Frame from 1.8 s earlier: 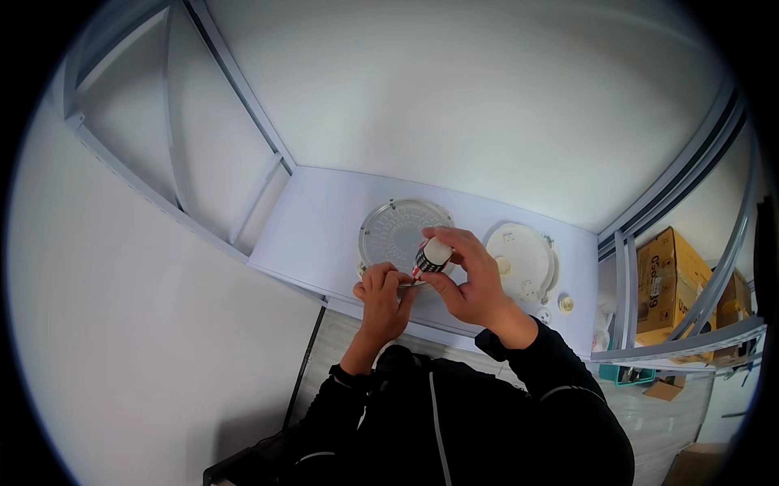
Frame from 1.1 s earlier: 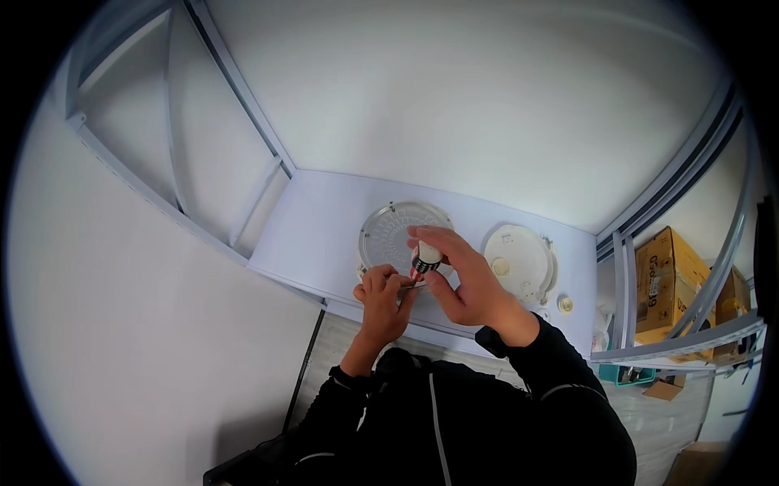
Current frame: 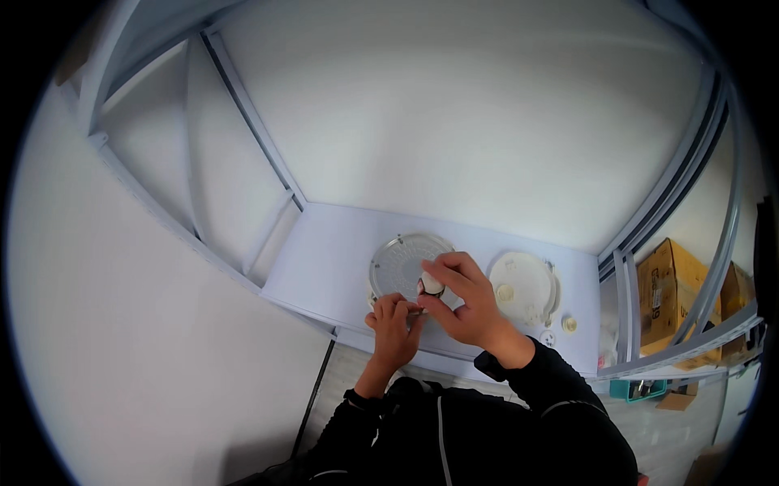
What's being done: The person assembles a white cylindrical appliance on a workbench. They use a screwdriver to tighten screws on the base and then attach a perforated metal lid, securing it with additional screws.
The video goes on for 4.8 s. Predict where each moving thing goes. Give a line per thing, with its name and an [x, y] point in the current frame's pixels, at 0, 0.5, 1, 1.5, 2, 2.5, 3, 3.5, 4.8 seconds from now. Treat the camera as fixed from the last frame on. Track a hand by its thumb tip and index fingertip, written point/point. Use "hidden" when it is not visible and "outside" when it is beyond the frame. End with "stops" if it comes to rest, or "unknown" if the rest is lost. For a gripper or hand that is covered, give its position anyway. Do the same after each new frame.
red, white and black screwdriver: [430, 287] [422, 287] [401, 294] [384, 290] [388, 290] [381, 290] [384, 292] [392, 287] [387, 282]
left hand: [420, 319]/[415, 307] [419, 320]/[414, 309] [405, 321]/[403, 309] stops
right hand: [427, 299]/[421, 266] [417, 304]/[413, 270] [400, 309]/[400, 278] [388, 301]/[384, 268] [383, 300]/[385, 268] [375, 299]/[380, 269] [382, 301]/[385, 269] [387, 300]/[393, 267] [382, 291]/[390, 256]

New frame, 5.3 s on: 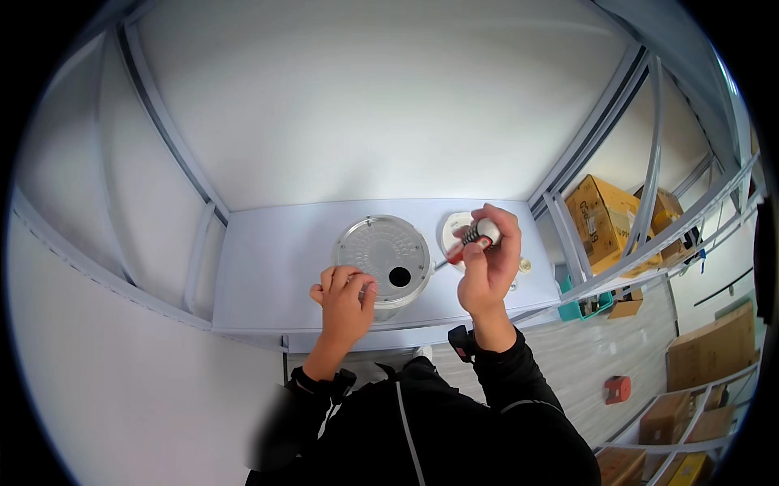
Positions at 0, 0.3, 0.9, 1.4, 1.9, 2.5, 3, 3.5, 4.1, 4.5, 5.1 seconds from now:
red, white and black screwdriver: [466, 244] [453, 250] [439, 260] [435, 260] [387, 308] [313, 308] [314, 306] [306, 309] [390, 248] [386, 256] [395, 249]
round perforated metal lid: [382, 259] [382, 259] [382, 258] [376, 261] [328, 301] [263, 290] [277, 287] stops
left hand: [373, 289]/[371, 283] [371, 288]/[358, 267] [378, 303]/[332, 256] [368, 311]/[331, 270] [336, 356]/[294, 325] [272, 334]/[246, 302] [280, 326]/[264, 298] [280, 321]/[264, 294] [372, 303]/[366, 288] [381, 312]/[361, 301] [381, 310]/[360, 302]
right hand: [468, 243]/[483, 207] [431, 248]/[439, 231] [420, 258]/[426, 246] [415, 264]/[418, 242] [373, 327]/[372, 268] [299, 319]/[310, 291] [300, 315]/[314, 289] [302, 312]/[309, 281] [379, 256]/[387, 230] [378, 266]/[382, 243] [384, 261]/[389, 238]

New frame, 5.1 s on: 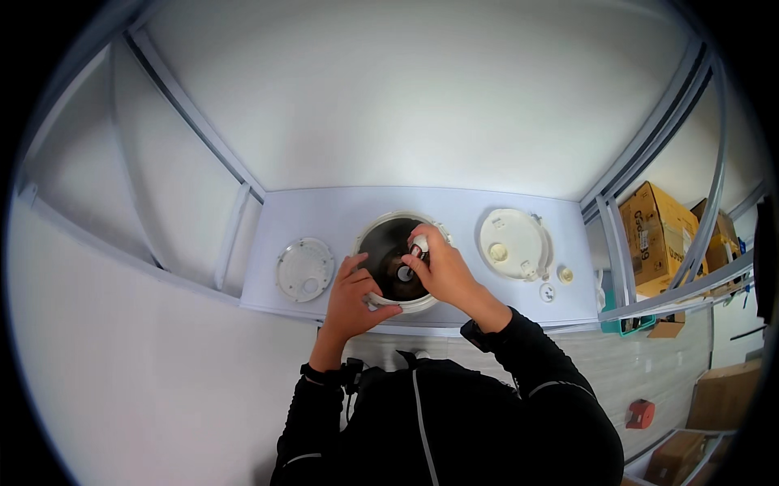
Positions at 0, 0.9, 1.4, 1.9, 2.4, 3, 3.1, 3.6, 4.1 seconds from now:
red, white and black screwdriver: [417, 248] [532, 249] [538, 257] [453, 254] [405, 253] [405, 257] [403, 258] [471, 237] [498, 248]
white plastic rim ring: [403, 260] [351, 262] [397, 263] [397, 261] [395, 264] [394, 265] [393, 265] [412, 249] [402, 245]
left hand: [397, 309]/[377, 299] [371, 312]/[354, 299] [391, 309]/[371, 301] [388, 313]/[376, 279] [370, 299]/[351, 261] [376, 307]/[351, 264] [377, 307]/[352, 264] [423, 295]/[395, 288] [425, 311]/[415, 285]
right hand: [405, 260]/[413, 235] [576, 255]/[593, 229] [581, 267]/[599, 234] [442, 259]/[479, 218] [408, 239]/[421, 224] [411, 239]/[422, 226] [408, 242]/[419, 227] [477, 233]/[505, 203] [513, 240]/[538, 234]

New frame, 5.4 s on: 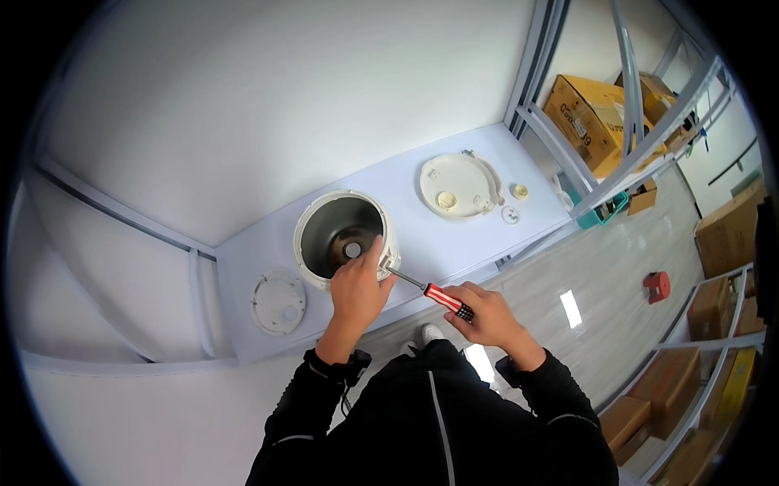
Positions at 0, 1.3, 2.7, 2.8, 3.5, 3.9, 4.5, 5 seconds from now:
left hand: [393, 278]/[379, 238] [428, 297]/[429, 292] [428, 293]/[435, 300] [429, 294]/[436, 300] [429, 299]/[435, 294] [431, 295]/[436, 295] [440, 289]/[443, 295] [439, 285]/[444, 293]
right hand: [450, 317]/[445, 291] [438, 323]/[439, 302] [441, 324]/[446, 301] [441, 323]/[446, 301] [446, 316]/[449, 299] [446, 322]/[452, 300] [452, 313]/[463, 291] [453, 316]/[462, 294]

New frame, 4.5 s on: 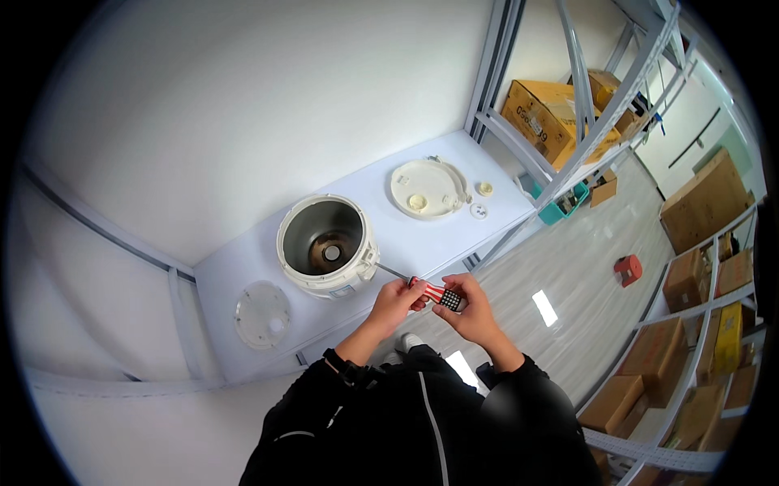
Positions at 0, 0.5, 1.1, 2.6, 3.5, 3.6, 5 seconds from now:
red, white and black screwdriver: [428, 290] [430, 289] [428, 290] [471, 240] [509, 224] [512, 223] [332, 276]
left hand: [421, 282]/[424, 290] [420, 279]/[425, 287] [386, 264]/[401, 262] [409, 245]/[408, 245] [418, 246]/[417, 241] [420, 246]/[418, 241] [351, 272]/[342, 275]
right hand: [436, 302]/[444, 281] [437, 305]/[443, 284] [440, 298]/[438, 291] [487, 247]/[481, 233] [525, 235]/[521, 220] [526, 235]/[522, 219] [388, 298]/[394, 257]

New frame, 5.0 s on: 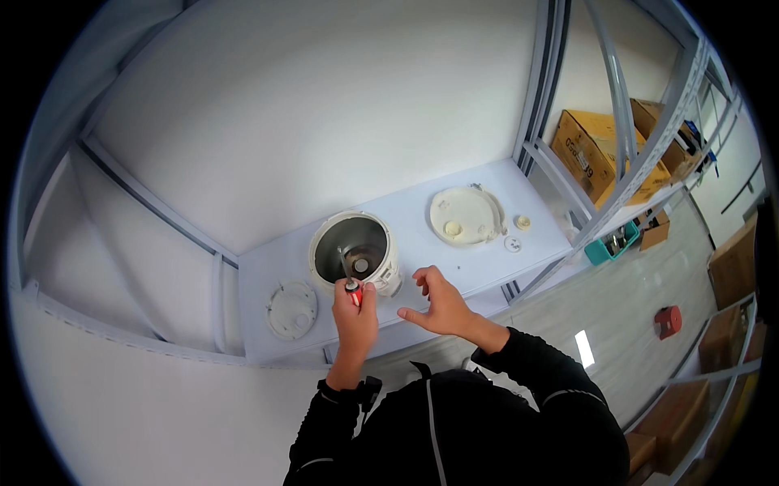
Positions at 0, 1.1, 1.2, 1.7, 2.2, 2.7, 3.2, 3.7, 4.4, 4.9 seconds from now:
red, white and black screwdriver: [353, 287] [367, 286] [368, 285] [349, 288] [341, 290] [346, 290] [309, 282] [314, 288] [316, 295] [321, 288]
small clear plastic cup: [387, 281] [391, 283] [393, 283] [436, 283] [430, 283] [429, 280] [419, 281] [406, 282] [406, 282] hidden
left hand: [370, 286]/[363, 287] [378, 295]/[361, 283] [380, 295]/[363, 283] [363, 297]/[347, 284] [357, 298]/[343, 284] [359, 300]/[343, 285] [330, 277]/[306, 266] [334, 283]/[305, 264] [331, 289]/[316, 295] [332, 284]/[322, 287]
right hand: [401, 315]/[414, 278] [383, 299]/[399, 268] [384, 300]/[401, 269] [424, 297]/[439, 268] [433, 299]/[442, 282] [429, 292]/[439, 273] [381, 268]/[387, 226] [380, 262]/[385, 214] [385, 269]/[388, 215] [380, 277]/[379, 229]

